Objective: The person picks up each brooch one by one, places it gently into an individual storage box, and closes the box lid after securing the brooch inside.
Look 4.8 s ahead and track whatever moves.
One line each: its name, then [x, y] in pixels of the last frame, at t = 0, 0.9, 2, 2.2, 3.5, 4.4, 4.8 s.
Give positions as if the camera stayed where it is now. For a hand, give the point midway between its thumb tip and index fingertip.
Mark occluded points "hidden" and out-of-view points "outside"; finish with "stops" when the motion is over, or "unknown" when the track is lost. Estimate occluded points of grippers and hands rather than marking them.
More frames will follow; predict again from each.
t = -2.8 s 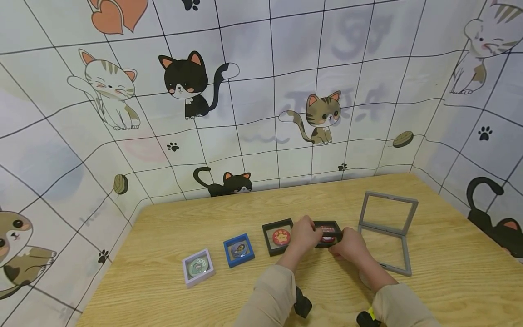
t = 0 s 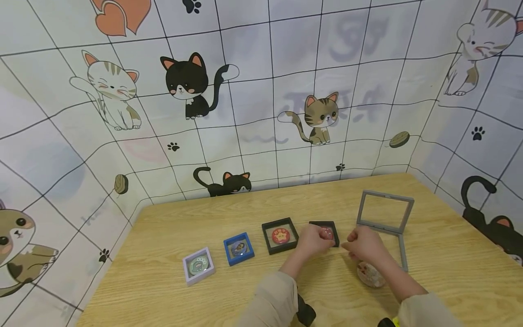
round cream brooch: [370, 273] [371, 274] [369, 271] [368, 271] [373, 255] [375, 247] [373, 243]
left hand: [335, 245] [362, 270] [362, 271] [362, 268] [368, 253] [370, 246] [367, 244]
right hand: [350, 245] [389, 282] [383, 278] [382, 278] [389, 260] [392, 252] [389, 248]

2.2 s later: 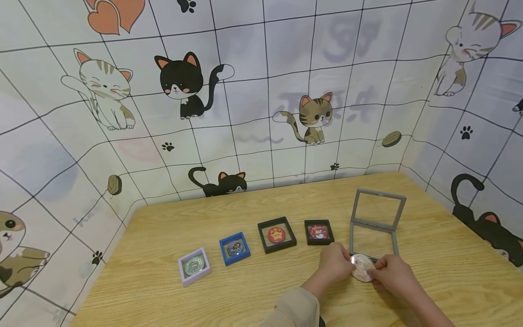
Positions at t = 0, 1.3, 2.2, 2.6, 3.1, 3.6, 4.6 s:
round cream brooch: [363, 268] [367, 252] [369, 244] [367, 240] [370, 239] stops
left hand: [356, 265] [362, 250] [364, 243] [361, 241] [364, 240] stops
right hand: [376, 274] [382, 256] [385, 249] [382, 245] [385, 244] stops

